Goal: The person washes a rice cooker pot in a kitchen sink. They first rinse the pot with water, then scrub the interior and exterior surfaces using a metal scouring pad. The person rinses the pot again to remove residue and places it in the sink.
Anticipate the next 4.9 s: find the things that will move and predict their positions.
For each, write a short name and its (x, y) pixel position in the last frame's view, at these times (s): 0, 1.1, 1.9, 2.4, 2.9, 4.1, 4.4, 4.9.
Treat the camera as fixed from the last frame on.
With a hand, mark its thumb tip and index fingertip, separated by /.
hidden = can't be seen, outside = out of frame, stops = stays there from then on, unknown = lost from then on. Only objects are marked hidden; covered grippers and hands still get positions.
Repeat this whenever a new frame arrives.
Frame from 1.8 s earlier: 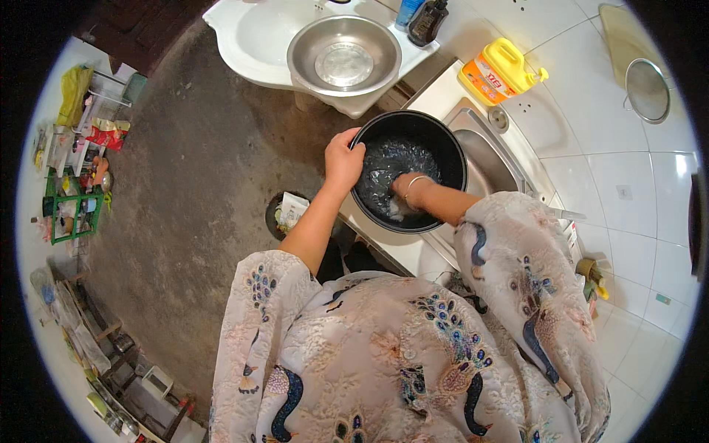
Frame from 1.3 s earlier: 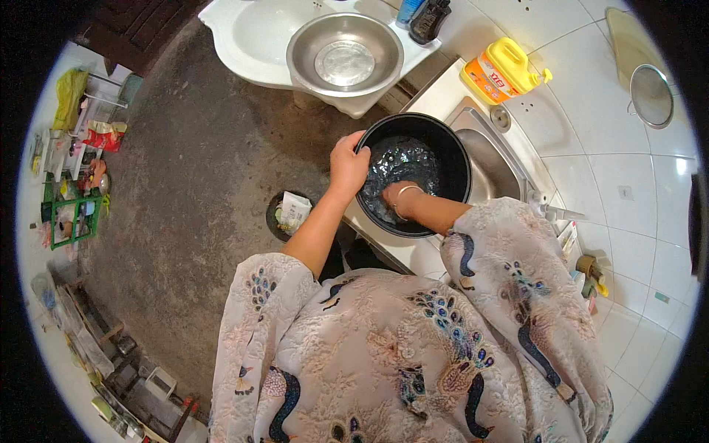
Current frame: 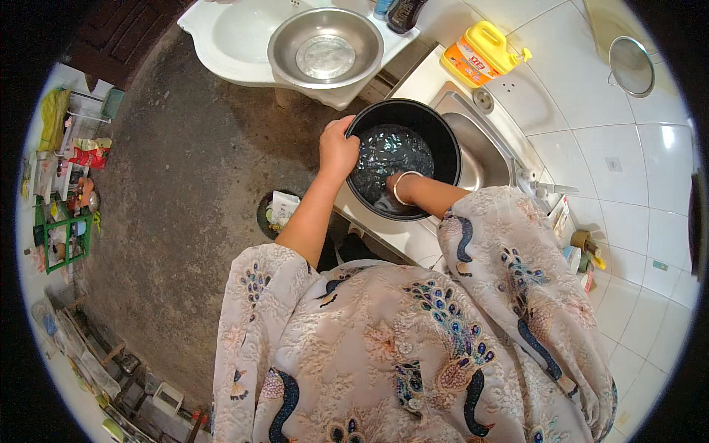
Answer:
grey dishcloth: (387, 197) (386, 184) (358, 144) (359, 147) (359, 151) (369, 147) (392, 156) (425, 170)
right hand: (402, 199)/(396, 188) (397, 184)/(395, 178) (352, 137)/(353, 139) (419, 188)/(415, 182) (357, 170)/(355, 167) (377, 162)/(374, 155) (390, 177)/(388, 170) (403, 191)/(404, 187)

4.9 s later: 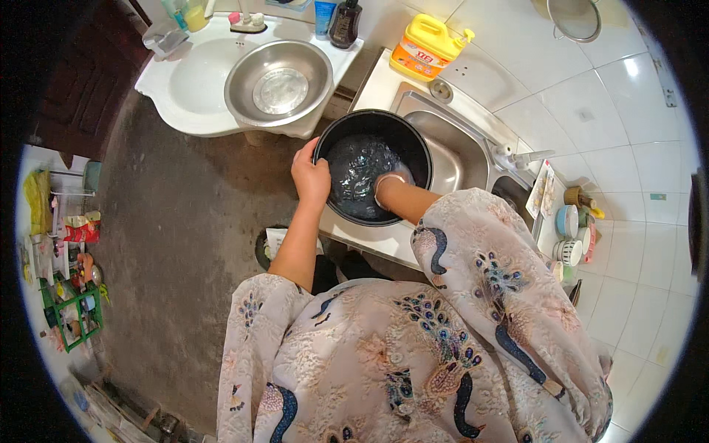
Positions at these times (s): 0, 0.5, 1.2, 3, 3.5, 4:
black rice cooker pot: (372, 167) (369, 166) (372, 163) (408, 177) (466, 176) (453, 167)
grey dishcloth: (402, 174) (342, 134) (330, 183) hidden (502, 177) (499, 198)
left hand: (322, 160)/(321, 139) (319, 151)/(315, 138) (317, 142)/(315, 136) (448, 127)/(437, 120) (437, 167)/(429, 166) (425, 161)/(417, 166)
right hand: (386, 200)/(387, 195) (352, 134)/(351, 134) (330, 182)/(327, 185) (415, 200)/(412, 207) (496, 186)/(500, 176) (487, 147)/(488, 145)

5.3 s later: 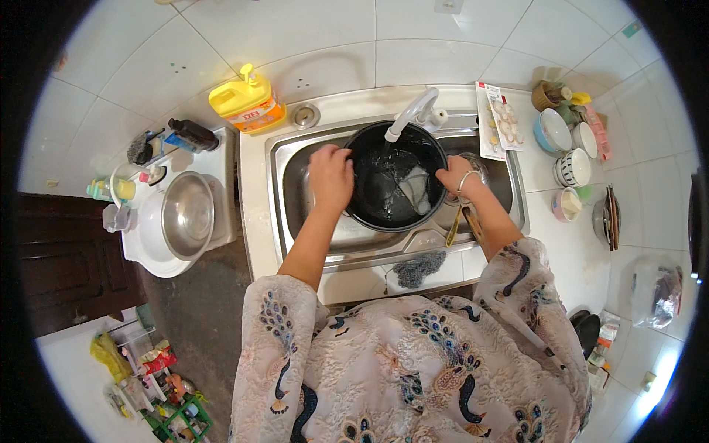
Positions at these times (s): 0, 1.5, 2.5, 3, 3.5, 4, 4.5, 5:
black rice cooker pot: (394, 176) (390, 171) (343, 184) (358, 185) (350, 193) (345, 206) (317, 220) (274, 247)
grey dishcloth: (415, 188) (415, 188) (415, 188) (415, 188) (415, 188) (351, 235) (334, 216) (268, 247)
left hand: (350, 161)/(350, 152) (356, 184)/(351, 187) (329, 219)/(333, 218) (345, 221)/(354, 224) (340, 230)/(348, 232) (326, 245)/(334, 246) (306, 263)/(311, 257) (264, 289)/(271, 286)
right hand: (438, 171)/(446, 175) (436, 165)/(441, 168) (367, 143)/(365, 145) (402, 130)/(400, 121) (385, 151)/(384, 146) (360, 240)/(358, 237) (341, 217)/(337, 207) (283, 242)/(275, 230)

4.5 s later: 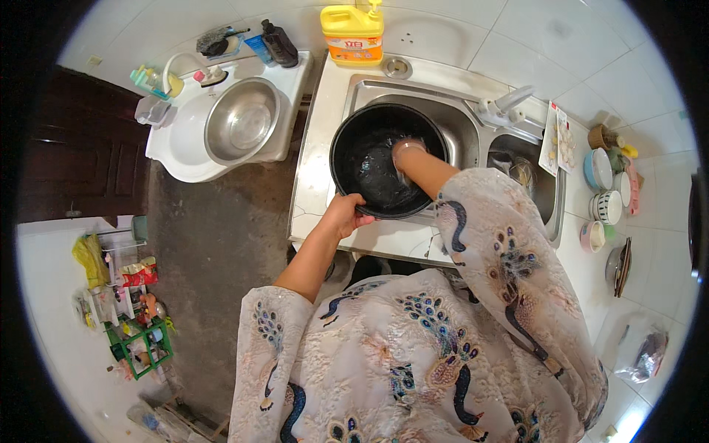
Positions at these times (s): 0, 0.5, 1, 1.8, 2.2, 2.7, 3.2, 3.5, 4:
black rice cooker pot: (389, 161) (336, 172) (334, 180) (339, 179) (337, 179) (336, 179) (354, 180) (356, 181) (362, 190)
grey dishcloth: (400, 166) (323, 174) (311, 200) (312, 201) (334, 219) (315, 150) (350, 215) (340, 154) (356, 165)
left hand: (364, 198)/(368, 195) (310, 212)/(316, 212) (289, 191)/(285, 172) (292, 184)/(286, 166) (288, 180)/(284, 167) (288, 179)/(287, 169) (305, 175)/(301, 158) (306, 174)/(302, 154) (312, 180)/(311, 160)
right hand: (402, 171)/(400, 161) (337, 176)/(331, 162) (342, 203)/(339, 199) (329, 212)/(332, 209) (362, 215)/(360, 211) (352, 133)/(357, 131) (383, 207)/(381, 201) (388, 169)/(389, 157) (411, 187)/(404, 175)

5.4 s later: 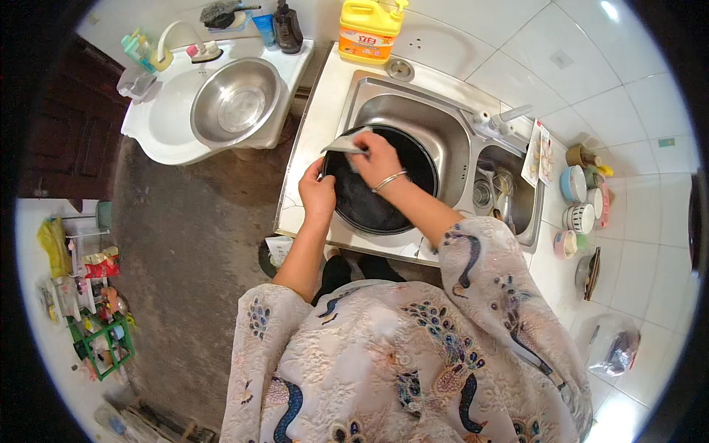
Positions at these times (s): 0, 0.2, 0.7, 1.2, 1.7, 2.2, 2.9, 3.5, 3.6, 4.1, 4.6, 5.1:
black rice cooker pot: (380, 179) (376, 183) (376, 186) (375, 183) (378, 177) (370, 183) (364, 201) (348, 190) (345, 192) (352, 177) (360, 174) (361, 176)
grey dishcloth: (347, 143) (353, 129) (357, 133) (366, 130) (422, 147) (373, 123) (337, 144) (397, 177) (390, 166) (405, 179) (406, 153) (369, 192)
left hand: (329, 178)/(327, 159) (324, 183)/(322, 163) (325, 180)/(323, 161) (323, 179)/(320, 160) (324, 176)/(323, 158) (319, 183)/(316, 165) (332, 157)/(326, 151) (295, 191)/(288, 198) (294, 182)/(285, 185) (302, 162)/(299, 158) (305, 174)/(297, 160) (306, 169)/(302, 163)
right hand: (350, 154)/(351, 143) (360, 137)/(356, 128) (365, 142)/(359, 134) (367, 143)/(359, 134) (424, 164)/(423, 164) (376, 133)/(378, 127) (349, 146)/(348, 146) (395, 159)/(401, 159) (383, 152)/(389, 152) (404, 163)/(413, 167) (406, 142)/(411, 142) (386, 199)/(384, 193)

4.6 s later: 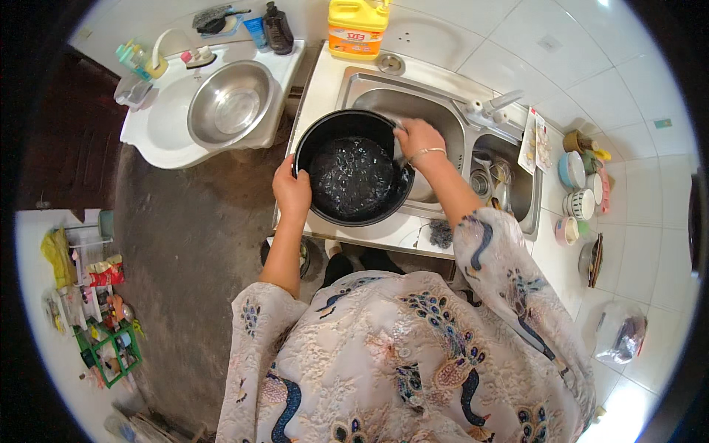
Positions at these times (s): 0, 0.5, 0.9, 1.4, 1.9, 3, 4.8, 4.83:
black rice cooker pot: (354, 167) (355, 169) (355, 169) (356, 169) (356, 167) (372, 174) (415, 136) (415, 132)
grey dishcloth: (399, 144) (365, 185) (316, 144) (319, 158) (352, 124) (372, 192) (367, 150) (370, 153)
left hand: (300, 170)/(292, 157) (301, 165)/(297, 159) (301, 167)/(296, 158) (301, 167)/(295, 156) (308, 171)/(300, 152) (324, 170)/(320, 154) (384, 173)/(388, 176) (385, 167)/(389, 170)
right hand: (397, 133)/(403, 133) (382, 191)/(380, 185) (322, 148)/(322, 141) (317, 167)/(319, 159) (383, 151)/(380, 144) (387, 193)/(379, 191) (369, 152)/(364, 150) (372, 161)/(365, 158)

